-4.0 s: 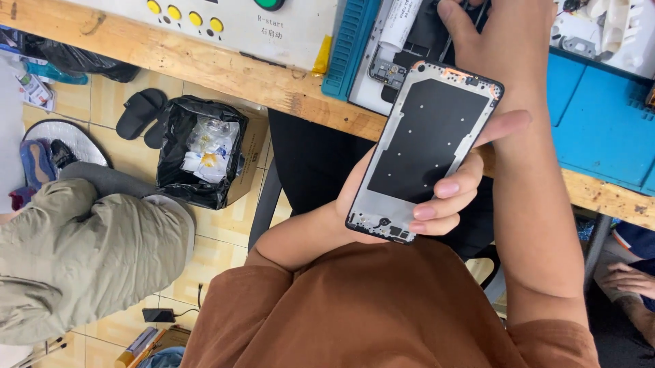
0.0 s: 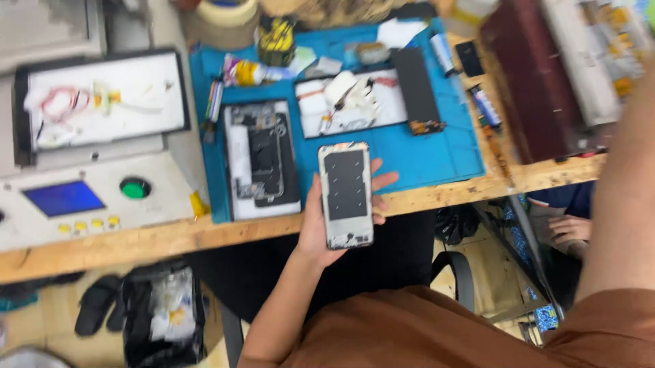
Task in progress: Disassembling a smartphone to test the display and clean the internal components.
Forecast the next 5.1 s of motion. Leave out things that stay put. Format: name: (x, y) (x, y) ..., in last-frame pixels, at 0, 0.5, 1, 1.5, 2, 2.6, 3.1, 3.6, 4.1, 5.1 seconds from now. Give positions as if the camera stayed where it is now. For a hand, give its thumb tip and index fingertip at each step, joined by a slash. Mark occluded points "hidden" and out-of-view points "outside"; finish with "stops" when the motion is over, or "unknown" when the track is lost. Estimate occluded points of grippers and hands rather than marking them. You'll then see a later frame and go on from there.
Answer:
white and orange toothbrush: hidden hidden (434, 128) (382, 214) (380, 230) (381, 222) (385, 211) (384, 231) (386, 242) (409, 278)
left hand: (314, 174)/(377, 161) (310, 183)/(373, 165) (306, 177)/(368, 164) (323, 183)/(366, 171) (322, 179)/(367, 168) (321, 179)/(367, 167) (323, 179)/(362, 172) (321, 179)/(370, 171) (315, 174)/(363, 164) (306, 183)/(367, 170)

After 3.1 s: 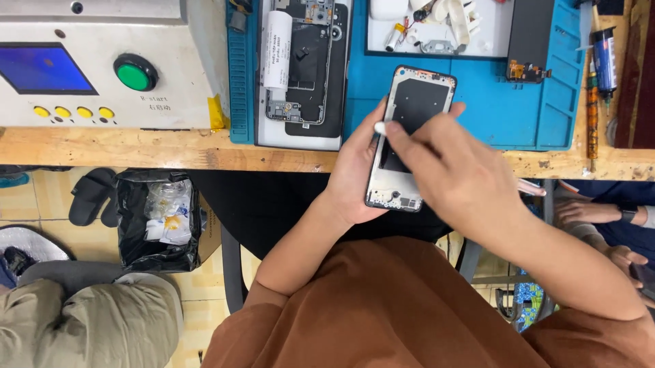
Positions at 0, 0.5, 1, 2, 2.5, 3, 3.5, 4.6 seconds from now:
silver and black smartphone frame: (411, 135) (414, 135) (409, 131) (409, 135) (411, 140) (408, 140) (407, 147) (407, 157)
white and orange toothbrush: (461, 159) (455, 184) (448, 196) (461, 241) (453, 244) (502, 246) (490, 239) (509, 217)
left hand: (392, 99)/(448, 101) (389, 98)/(456, 102) (380, 90)/(445, 90) (369, 99)/(451, 100) (369, 110)/(450, 105) (369, 113)/(450, 108) (376, 110)/(440, 104) (375, 116)/(445, 122)
right hand: (409, 147)/(396, 124) (398, 171)/(396, 158) (403, 193)/(384, 172) (434, 214)/(434, 212) (417, 224)/(420, 218) (469, 232)/(472, 224) (449, 239)/(450, 248) (473, 220)/(470, 205)

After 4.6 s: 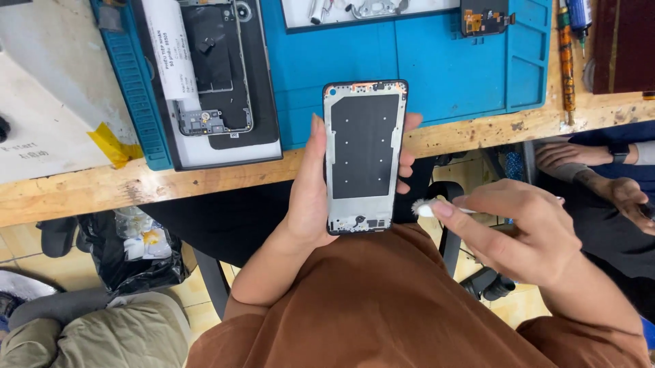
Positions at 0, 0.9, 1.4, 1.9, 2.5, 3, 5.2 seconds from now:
silver and black smartphone frame: (363, 157) (357, 177) (356, 195) (362, 216) (362, 209) (355, 203) (358, 144)
white and orange toothbrush: (488, 208) (479, 192) (489, 194) (515, 205) (461, 171) (427, 195) hidden
left hand: (315, 119)/(401, 107) (313, 143)/(397, 127) (311, 161)/(396, 152) (313, 183)/(407, 175) (313, 170)/(397, 197) (312, 163)/(390, 213) (322, 80)/(413, 94)
right hand: (450, 214)/(443, 201) (404, 211)/(391, 200) (422, 210)/(399, 201) (418, 212)/(428, 208) (373, 169)/(429, 213) (366, 197)/(333, 195) unknown

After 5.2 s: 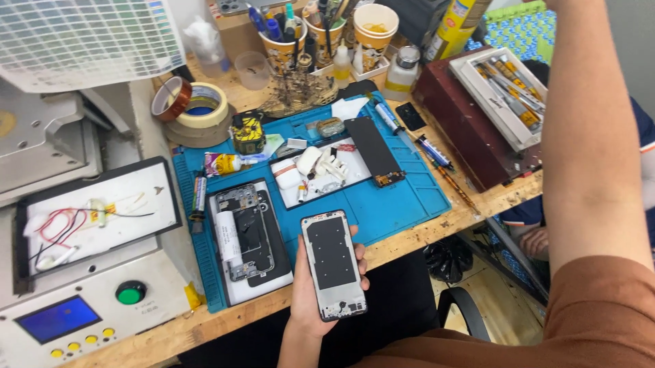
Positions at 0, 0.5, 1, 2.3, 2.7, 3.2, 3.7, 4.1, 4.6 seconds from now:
white and orange toothbrush: hidden hidden hidden (368, 249) (364, 236) (372, 238) (377, 256) (363, 241) (363, 253)
left hand: (303, 235)/(356, 229) (304, 234)/(358, 228) (302, 240)/(355, 226) (309, 243)/(346, 237) (314, 241)/(346, 236) (315, 243)/(344, 244) (310, 242)/(350, 235) stops

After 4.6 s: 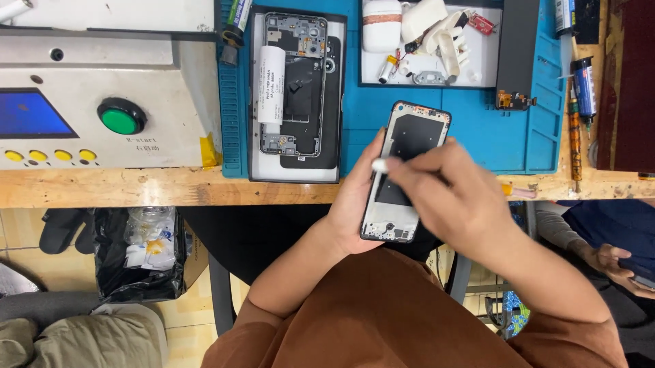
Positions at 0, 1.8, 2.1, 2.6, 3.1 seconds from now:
silver and black smartphone frame: (404, 172) (413, 189) (422, 190) (420, 190) (415, 185)
white and orange toothbrush: (455, 180) outside (585, 167) outside outside
left hand: (386, 133)/(438, 144) (401, 142)/(467, 166) (407, 162)/(446, 177) (407, 134)/(477, 162) (408, 129)/(476, 160)
right hand: (406, 174)/(397, 160) outside (473, 127)/(427, 200) outside outside

